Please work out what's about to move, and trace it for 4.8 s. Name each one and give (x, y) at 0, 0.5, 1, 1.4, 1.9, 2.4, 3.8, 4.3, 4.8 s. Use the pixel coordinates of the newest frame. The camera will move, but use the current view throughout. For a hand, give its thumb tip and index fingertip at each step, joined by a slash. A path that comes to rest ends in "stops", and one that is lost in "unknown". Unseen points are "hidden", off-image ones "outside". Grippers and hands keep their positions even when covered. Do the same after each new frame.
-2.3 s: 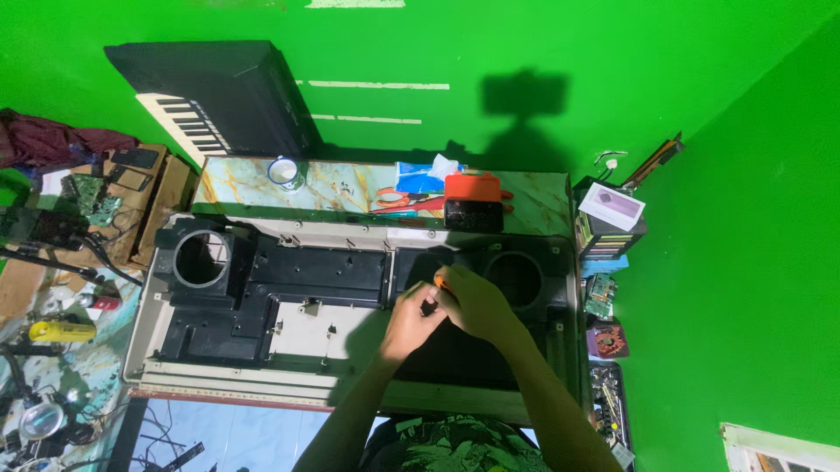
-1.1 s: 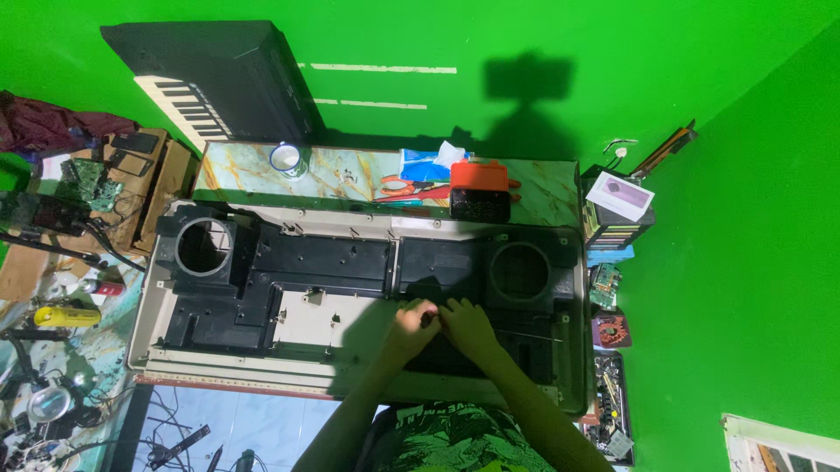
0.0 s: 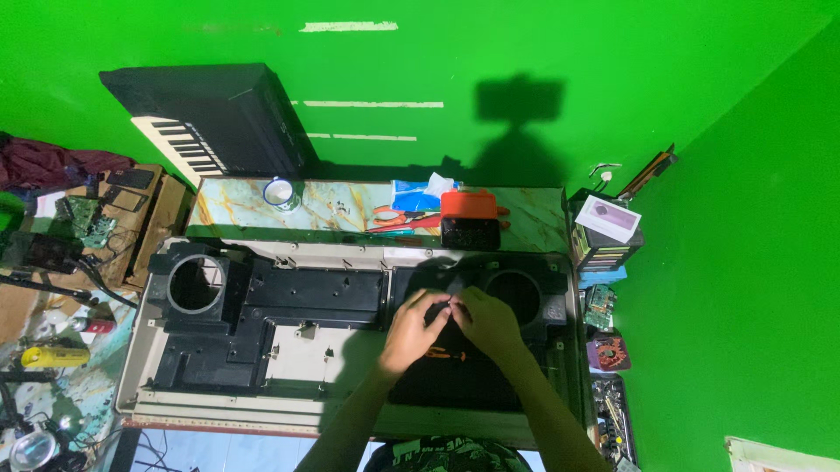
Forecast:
orange and black handled screwdriver: (444, 354) (444, 354) (444, 354) (444, 354) (444, 354) (444, 354) (446, 353) (451, 351) (448, 326)
left hand: (446, 312)/(444, 298) (443, 254)/(441, 230) (453, 240)/(452, 219) (454, 241)/(456, 225) (457, 248)/(458, 229) (455, 258)/(454, 240) (443, 360)/(449, 340) (443, 354)/(448, 345) (436, 338)/(432, 320)
right hand: (453, 307)/(456, 299) (471, 244)/(477, 238) (466, 231)/(470, 225) (467, 231)/(471, 229) (471, 239)/(475, 236) (468, 247)/(473, 242) (463, 363)/(465, 352) (464, 359)/(462, 344) (460, 345)/(460, 329)

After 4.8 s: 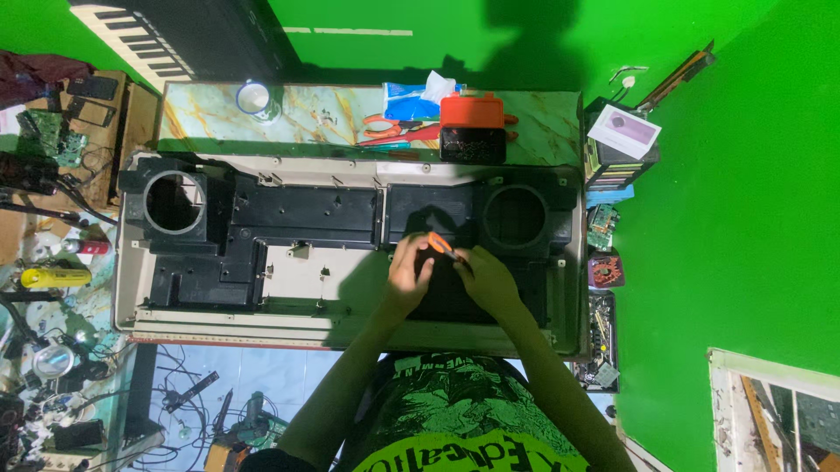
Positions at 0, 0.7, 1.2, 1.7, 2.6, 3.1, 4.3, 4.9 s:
orange and black handled screwdriver: (442, 246) (459, 217) (467, 234) (464, 236) (455, 214) (448, 224) (450, 238) (454, 225)
left hand: (430, 258)/(425, 240) (438, 270)/(440, 260) (443, 277)/(451, 266) (442, 267)/(446, 259) (442, 248)/(444, 240) (441, 247)/(444, 239) (437, 256)/(443, 246) (437, 257)/(443, 247)
right hand: (455, 266)/(455, 250) (458, 246)/(463, 233) (464, 255)/(462, 239) (461, 254)/(461, 242) (453, 229)/(449, 218) (449, 236)/(444, 223) (442, 253)/(441, 228) (450, 228)/(445, 229)

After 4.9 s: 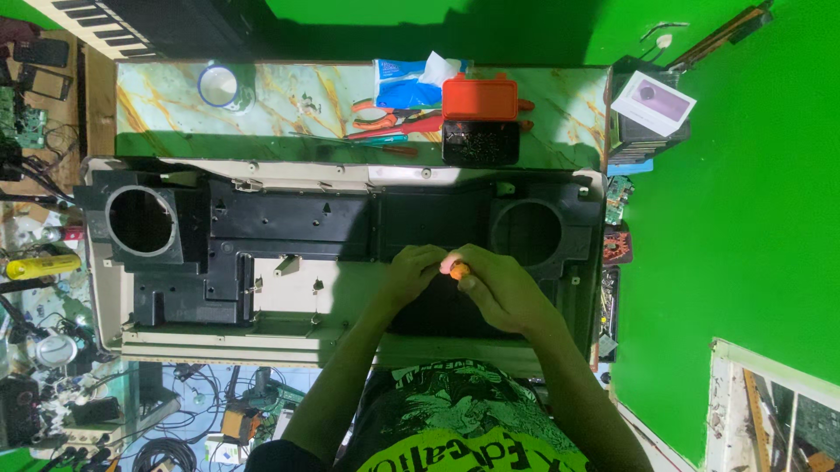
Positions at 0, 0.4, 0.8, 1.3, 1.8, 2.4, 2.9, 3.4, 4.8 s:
orange and black handled screwdriver: (459, 270) (461, 269) (457, 274) (455, 274) (451, 279) (454, 277) (457, 271) (456, 273) (441, 278)
right hand: (454, 275)/(449, 267) (457, 269)/(450, 268) (455, 277)/(447, 271) (456, 279)/(446, 273) (439, 289)/(449, 270) (445, 283)/(455, 272) (448, 279)/(456, 265) (454, 288)/(458, 275) (435, 286)/(446, 275)

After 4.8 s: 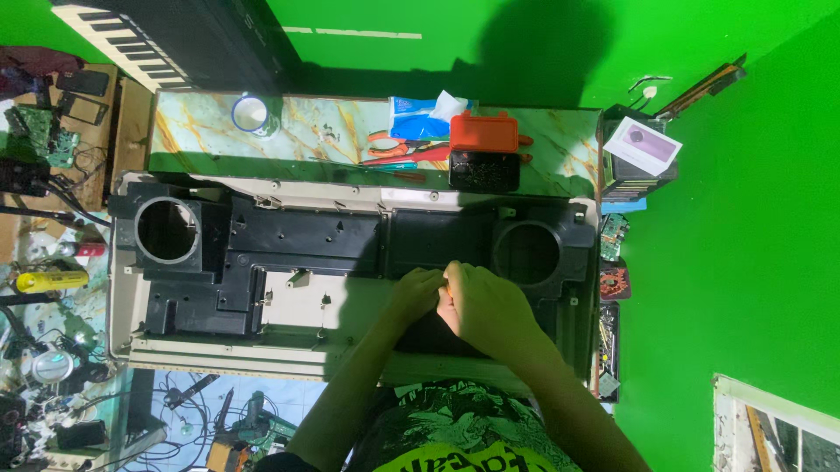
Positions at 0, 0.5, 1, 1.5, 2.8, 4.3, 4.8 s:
right hand: (442, 295)/(452, 285) (433, 289)/(451, 284) (434, 291)/(445, 274) (444, 289)/(456, 280) (444, 292)/(459, 277) (435, 295)/(442, 268) (448, 295)/(440, 265)

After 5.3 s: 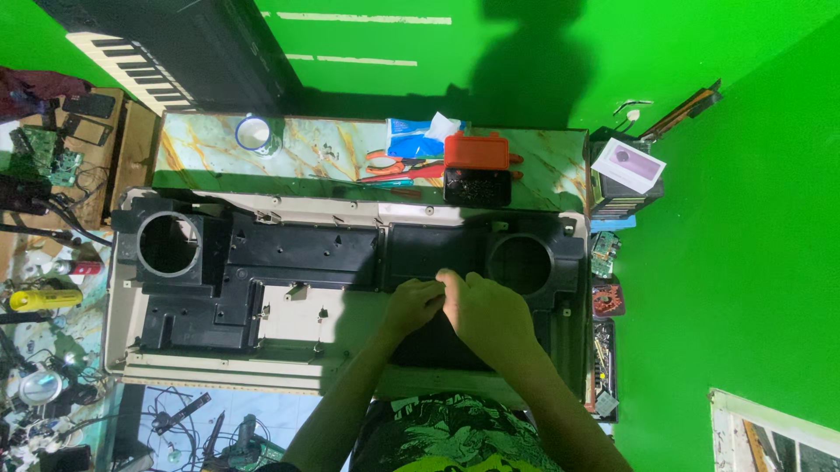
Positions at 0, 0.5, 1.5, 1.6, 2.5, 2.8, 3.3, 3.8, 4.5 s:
right hand: (447, 300)/(445, 277) (432, 300)/(439, 283) (429, 302)/(435, 266) (430, 295)/(437, 269) (432, 307)/(444, 279) (438, 304)/(447, 288) (443, 304)/(449, 288) stops

